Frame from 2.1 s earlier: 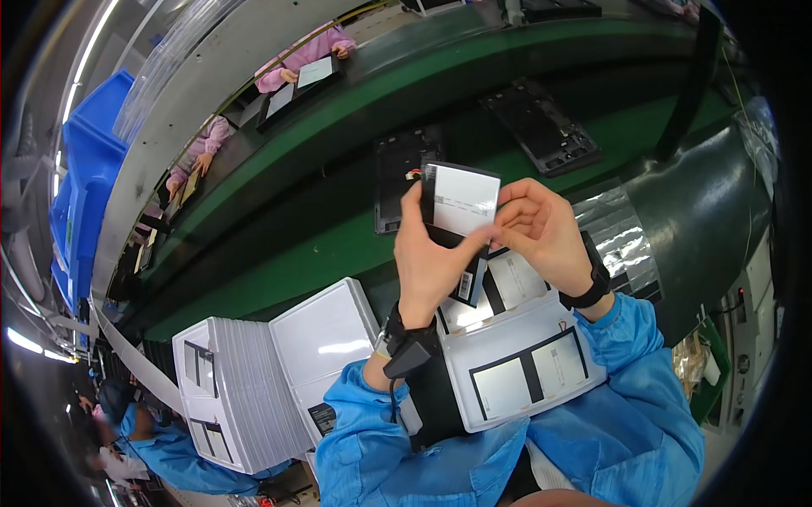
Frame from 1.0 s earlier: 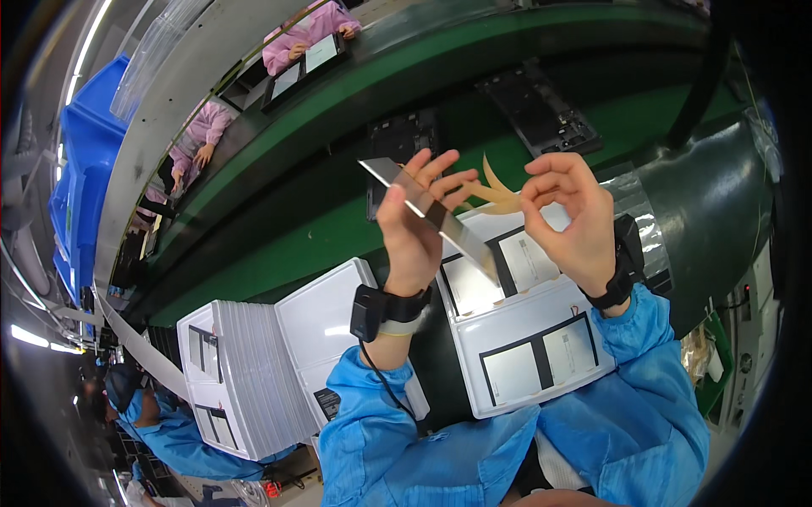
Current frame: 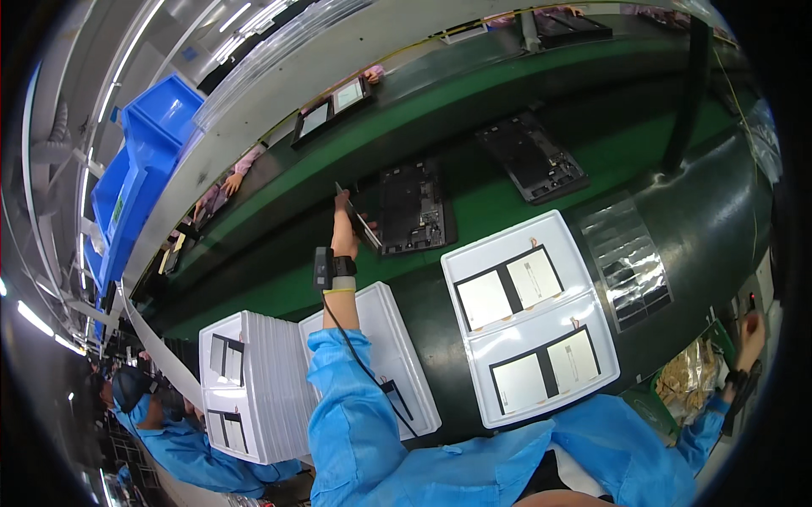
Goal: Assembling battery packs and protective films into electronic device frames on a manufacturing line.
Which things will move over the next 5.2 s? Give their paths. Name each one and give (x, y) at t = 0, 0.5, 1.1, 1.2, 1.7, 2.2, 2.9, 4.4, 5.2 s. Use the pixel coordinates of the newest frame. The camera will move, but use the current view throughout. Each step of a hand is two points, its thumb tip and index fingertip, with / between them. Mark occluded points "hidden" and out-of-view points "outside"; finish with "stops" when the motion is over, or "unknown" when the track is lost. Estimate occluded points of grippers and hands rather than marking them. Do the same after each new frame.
black and silver battery pack: (359, 218) (394, 189) (482, 147) (480, 147) (505, 130) (616, 149) (646, 166) (461, 189) (451, 205)
black tablet frame: (412, 207) (412, 207) (412, 207) (412, 207) (412, 207) (437, 227) (434, 194) (461, 180) (420, 203)
left hand: (343, 191)/(353, 207) (394, 166)/(381, 178) (502, 146)/(463, 115) (503, 161)/(472, 104) (497, 149)/(471, 104) (438, 207)/(415, 191) (436, 203)/(439, 211) (428, 229)/(414, 173) (435, 239)/(421, 190)
right hand: (749, 323)/(752, 315) (741, 268)/(745, 253) (594, 177)/(590, 161) (555, 139)/(552, 123) (536, 113)/(539, 107) (644, 138)/(647, 132) (676, 156)/(681, 152) (486, 156)/(485, 155) (474, 177)/(474, 171)

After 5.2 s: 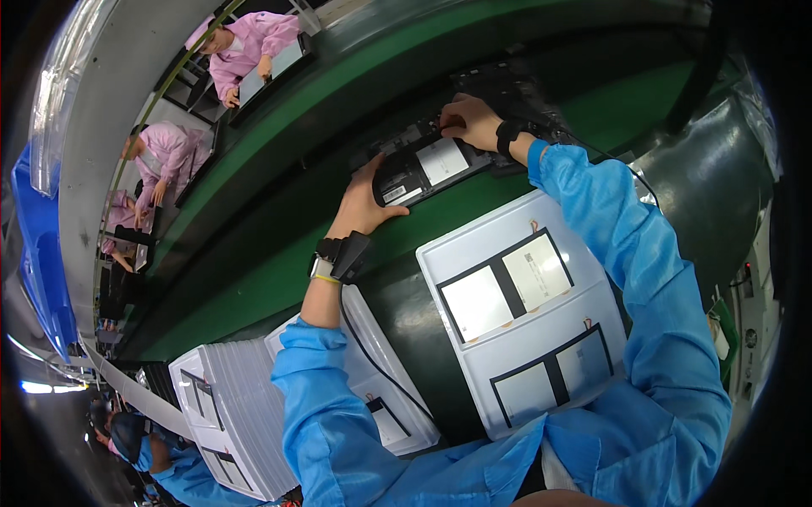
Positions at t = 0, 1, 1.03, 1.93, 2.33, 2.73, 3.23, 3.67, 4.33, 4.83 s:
black and silver battery pack: (422, 171) (395, 181) (395, 181) (379, 199) (379, 204) (295, 247) stops
black and silver battery pack: (377, 425) (377, 425) (377, 425) (377, 425) (377, 425) (377, 425) (364, 426) (351, 405) (402, 209) (425, 214)
black tablet frame: (514, 108) (514, 108) (514, 108) (514, 108) (514, 108) (471, 137) (442, 125) (494, 95) (478, 172) (478, 172)
left hand: (407, 214)/(383, 155) (386, 220)/(368, 167) (385, 220)/(367, 167) (404, 207)/(371, 173) (391, 211)/(361, 176) (326, 239)/(308, 215) (361, 437)/(326, 411) (351, 414)/(320, 403) (380, 206)/(373, 203) (408, 204)/(415, 195)
right hand: (447, 133)/(448, 126) (442, 177)/(426, 132) (444, 182)/(426, 133) (423, 205)/(400, 164) (430, 184)/(413, 146) (496, 115)/(511, 108) (466, 98)/(467, 104) (501, 73)/(487, 59) (440, 181)/(433, 160) (494, 147)/(484, 138)

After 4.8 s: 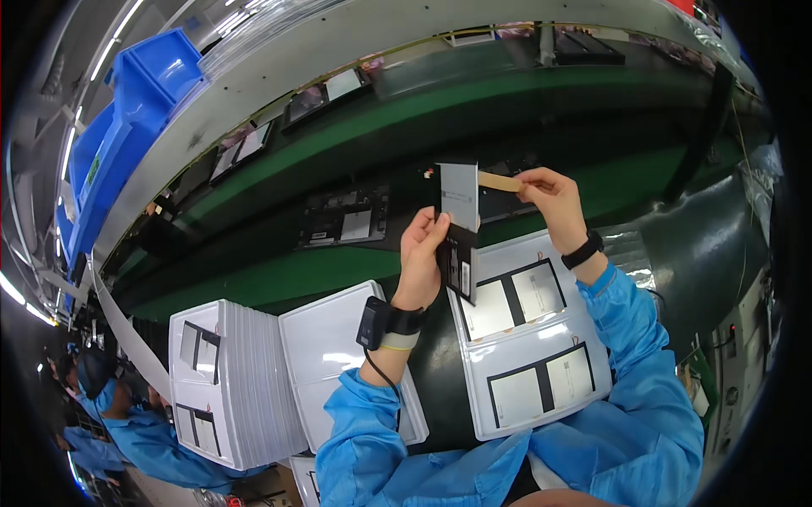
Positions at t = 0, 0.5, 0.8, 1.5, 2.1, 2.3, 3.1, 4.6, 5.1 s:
black and silver battery pack: (458, 231) (473, 237) (470, 242) (464, 239) (435, 236) (424, 243) (487, 246) (434, 217) (425, 224)
tan adhesive liner strips: (500, 183) (493, 204) (488, 220) (484, 249) (486, 268) (635, 245) hidden hidden hidden
left hand: (449, 217)/(454, 214) (496, 243)/(459, 207) (486, 242)/(470, 206) (477, 244)/(464, 193) (419, 240)/(450, 181) (386, 236)/(463, 189) (493, 274)/(479, 197) (404, 224)/(393, 194) (403, 256)/(398, 204)
right hand: (519, 190)/(512, 182) (510, 230)/(507, 224) (517, 226)/(514, 218) (508, 251)/(507, 238) (518, 284)/(518, 272) (664, 267)/(666, 246) (632, 227)/(625, 211) (464, 181)/(463, 179) (453, 199)/(455, 192)

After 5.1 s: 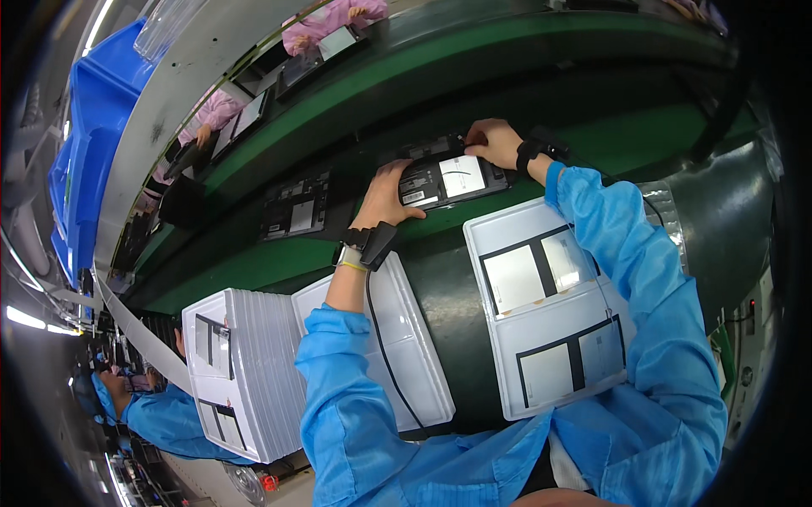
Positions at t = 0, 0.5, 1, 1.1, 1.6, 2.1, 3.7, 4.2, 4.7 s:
black and silver battery pack: (440, 180) (432, 184) (424, 191) (421, 191) (356, 231) stops
white plastic tray: (381, 342) (381, 342) (381, 342) (381, 342) (381, 342) (363, 364) (357, 466) outside outside
left hand: (419, 216)/(408, 160) (412, 218)/(405, 166) (420, 222)/(401, 176) (421, 220)/(397, 176) (382, 246)/(366, 220) (367, 350)/(360, 349) (343, 467)/(339, 465) outside outside
right hand: (469, 151)/(470, 143) (471, 199)/(464, 145) (458, 207)/(442, 163) (454, 210)/(437, 171) (456, 199)/(441, 164) (403, 276)/(403, 259) unknown

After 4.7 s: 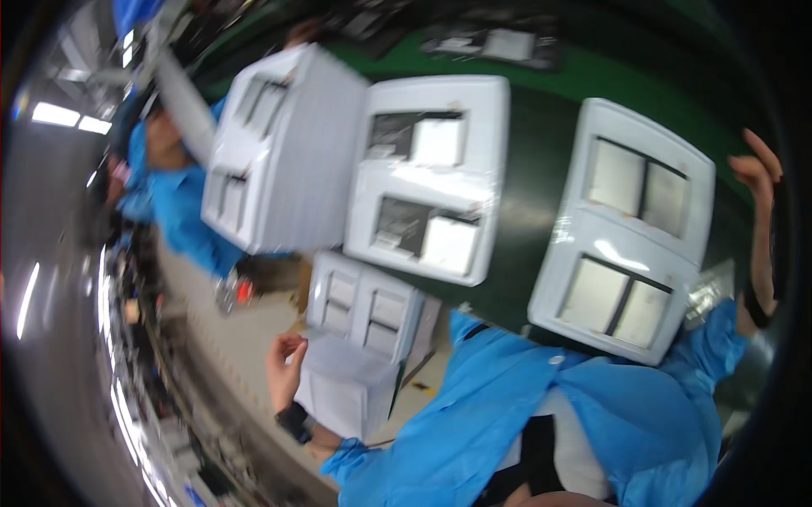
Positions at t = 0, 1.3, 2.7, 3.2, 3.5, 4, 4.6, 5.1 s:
clear film sheet with black tape strips: (710, 292) (710, 292) (715, 294) (699, 276) (694, 300) (668, 298) (703, 293) (717, 266)
left hand: (307, 348)/(301, 342) (409, 150)/(405, 102) (687, 303)/(714, 281) (720, 295)/(752, 259) (710, 286)/(727, 262) (692, 268)/(702, 261) (624, 79)/(649, 103) (619, 287)/(692, 150)

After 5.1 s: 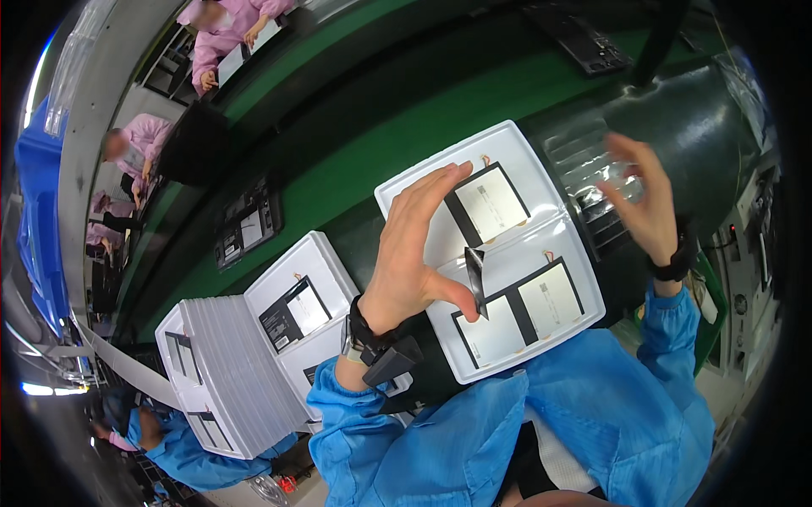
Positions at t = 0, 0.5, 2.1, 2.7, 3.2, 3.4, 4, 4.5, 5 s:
clear film sheet with black tape strips: (596, 188) (596, 188) (596, 188) (596, 188) (596, 188) (595, 186) (570, 168) (568, 183) (611, 176)
black tape strip: (476, 279) (474, 185) (468, 176) (473, 173) (497, 171) stops
black tape strip: hidden hidden hidden hidden hidden hidden (601, 202) (566, 222) (519, 248)
left hand: (478, 334)/(455, 172) (467, 237)/(452, 200) (462, 232)/(465, 197) (463, 227)/(469, 194) (489, 205)/(497, 167) (489, 201)/(497, 164) (591, 225)/(600, 186) (564, 220)/(565, 196) (511, 275)/(488, 164)
right hand: (606, 193)/(613, 141) (504, 179)/(497, 149) (491, 182)/(495, 144) (510, 165)/(506, 116) (633, 209)/(651, 172) (624, 225)/(646, 198) (610, 213)/(616, 196) (581, 219)/(575, 208) (655, 202)/(653, 195)

